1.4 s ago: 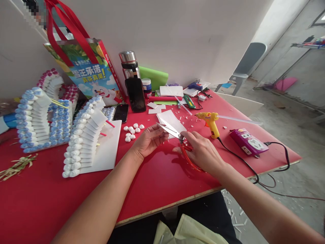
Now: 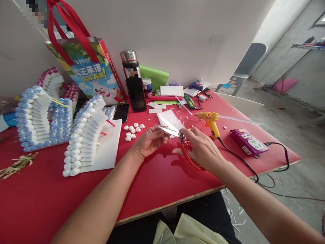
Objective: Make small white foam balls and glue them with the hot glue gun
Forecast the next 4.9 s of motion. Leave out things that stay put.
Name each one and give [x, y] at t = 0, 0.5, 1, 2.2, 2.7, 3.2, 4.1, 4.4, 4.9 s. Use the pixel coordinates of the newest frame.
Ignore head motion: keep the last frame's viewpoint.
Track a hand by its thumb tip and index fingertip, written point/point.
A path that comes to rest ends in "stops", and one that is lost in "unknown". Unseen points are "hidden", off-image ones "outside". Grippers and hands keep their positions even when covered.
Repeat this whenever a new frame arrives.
scissors with red and yellow handles: [182, 136] [186, 136] [184, 137] [182, 137] [182, 137] [182, 137] [193, 130] stops
left hand: [167, 131]/[168, 132] [167, 132]/[169, 130] [166, 133]/[167, 128] [164, 127]/[162, 130] [165, 131]/[163, 132] [166, 130]/[163, 132] [165, 129]/[166, 124] stops
right hand: [176, 148]/[181, 136] [181, 144]/[185, 137] [177, 149]/[182, 135] [178, 149]/[180, 133] [179, 144]/[181, 132] [181, 144]/[182, 135] [188, 136]/[191, 128] [188, 138]/[189, 128] [186, 141]/[189, 126]

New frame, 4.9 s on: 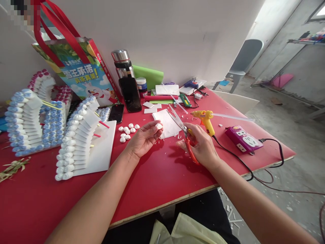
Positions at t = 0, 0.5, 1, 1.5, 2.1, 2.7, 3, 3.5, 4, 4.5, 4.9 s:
scissors with red and yellow handles: [185, 130] [179, 135] [179, 136] [179, 135] [179, 136] [185, 130] [183, 133] [180, 135] [180, 135] [179, 135] [187, 129]
left hand: [158, 128]/[158, 123] [158, 127]/[157, 120] [163, 130]/[160, 122] [163, 129]/[159, 121] [162, 129]/[159, 120] [161, 128]/[160, 121] [162, 128]/[160, 123] [165, 129]/[162, 123] [165, 131]/[161, 124] [165, 130]/[161, 125] [164, 128]/[162, 122]
right hand: [180, 141]/[183, 126] [175, 144]/[178, 130] [173, 145]/[177, 131] [174, 144]/[177, 131] [175, 144]/[178, 132] [182, 136]/[185, 126] [179, 140]/[181, 126] [176, 143]/[178, 129] [177, 142]/[179, 129] [177, 142]/[179, 131] [182, 136]/[186, 124]

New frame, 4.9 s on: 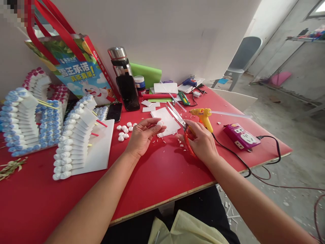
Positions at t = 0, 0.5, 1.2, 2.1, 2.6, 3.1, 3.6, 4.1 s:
scissors with red and yellow handles: [185, 127] [178, 132] [178, 132] [181, 133] [193, 136] [195, 133] [188, 129] [193, 133]
small white foam ball: [160, 123] [161, 124] [162, 124] [162, 126] [153, 122] [144, 116] [140, 127] [137, 137]
left hand: [162, 126]/[160, 120] [162, 127]/[159, 122] [162, 128]/[160, 123] [163, 128]/[161, 124] [153, 123]/[155, 122] [148, 117]/[147, 116] [142, 137]/[146, 138] [138, 116]/[129, 113]
right hand: [181, 134]/[184, 122] [175, 140]/[177, 126] [176, 139]/[177, 125] [178, 137]/[180, 128] [195, 142]/[193, 133] [196, 139]/[200, 137] [184, 139]/[185, 138] [174, 145]/[176, 151]

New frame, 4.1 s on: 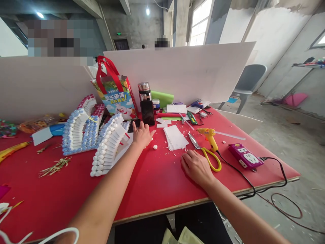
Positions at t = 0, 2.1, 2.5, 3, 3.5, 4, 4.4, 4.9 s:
thin white paper sheet: [175, 138] [175, 138] [175, 138] [174, 136] [176, 135] [163, 131] [171, 140] [167, 129]
left hand: [155, 130]/[148, 127] [185, 157]/[194, 158] [163, 145]/[166, 149] [161, 148]/[168, 148] [160, 141]/[166, 136] [164, 135]/[164, 141] [174, 142]/[174, 142] [173, 142]/[173, 129]
right hand: [184, 157]/[186, 162] [181, 163]/[180, 164] [163, 150]/[168, 154] [183, 137]/[183, 137] [184, 131]/[184, 133] [174, 132]/[174, 136] [176, 129]/[176, 123] [163, 136]/[164, 130]

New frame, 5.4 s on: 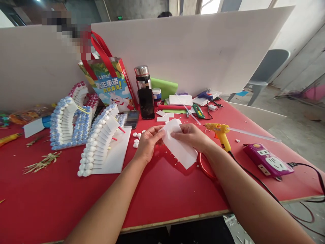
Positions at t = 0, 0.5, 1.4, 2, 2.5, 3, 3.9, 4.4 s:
thin white paper sheet: [178, 143] [176, 141] [179, 146] [177, 144] [177, 144] [177, 142] [181, 149] [179, 145]
left hand: [165, 130]/[165, 127] [161, 130]/[159, 129] [166, 135]/[167, 135] [163, 132]/[164, 132] [165, 134]/[167, 132] [160, 134]/[165, 133] [170, 137]/[171, 134] [165, 132]/[168, 134]
right hand: [172, 135]/[172, 137] [174, 133]/[169, 127] [178, 132]/[171, 131] [174, 133]/[173, 133] [173, 136]/[169, 132] [178, 134]/[174, 131] [171, 142]/[172, 142] [172, 138]/[167, 136]

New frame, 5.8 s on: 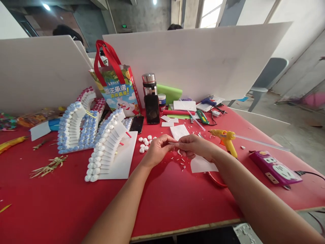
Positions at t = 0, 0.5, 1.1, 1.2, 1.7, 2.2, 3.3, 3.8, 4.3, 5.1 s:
thin white paper sheet: [200, 163] [196, 162] [193, 163] [192, 159] [194, 160] [196, 161] [195, 163] [192, 162] [193, 160] [191, 157]
left hand: [178, 144]/[178, 144] [173, 141]/[175, 143] [171, 140]/[172, 136] [167, 135]/[170, 140] [176, 145]/[173, 152] [174, 145]/[173, 149] [178, 141]/[175, 149] [174, 144]/[174, 149] [176, 141]/[179, 142] [177, 139]/[177, 140]
right hand: [175, 144]/[180, 151] [176, 141]/[176, 149] [177, 143]/[178, 148] [178, 144]/[182, 149] [178, 146]/[181, 151] [179, 144]/[179, 147] [179, 143]/[180, 146] [180, 142]/[180, 144] [178, 141]/[179, 144] [178, 139]/[178, 141]

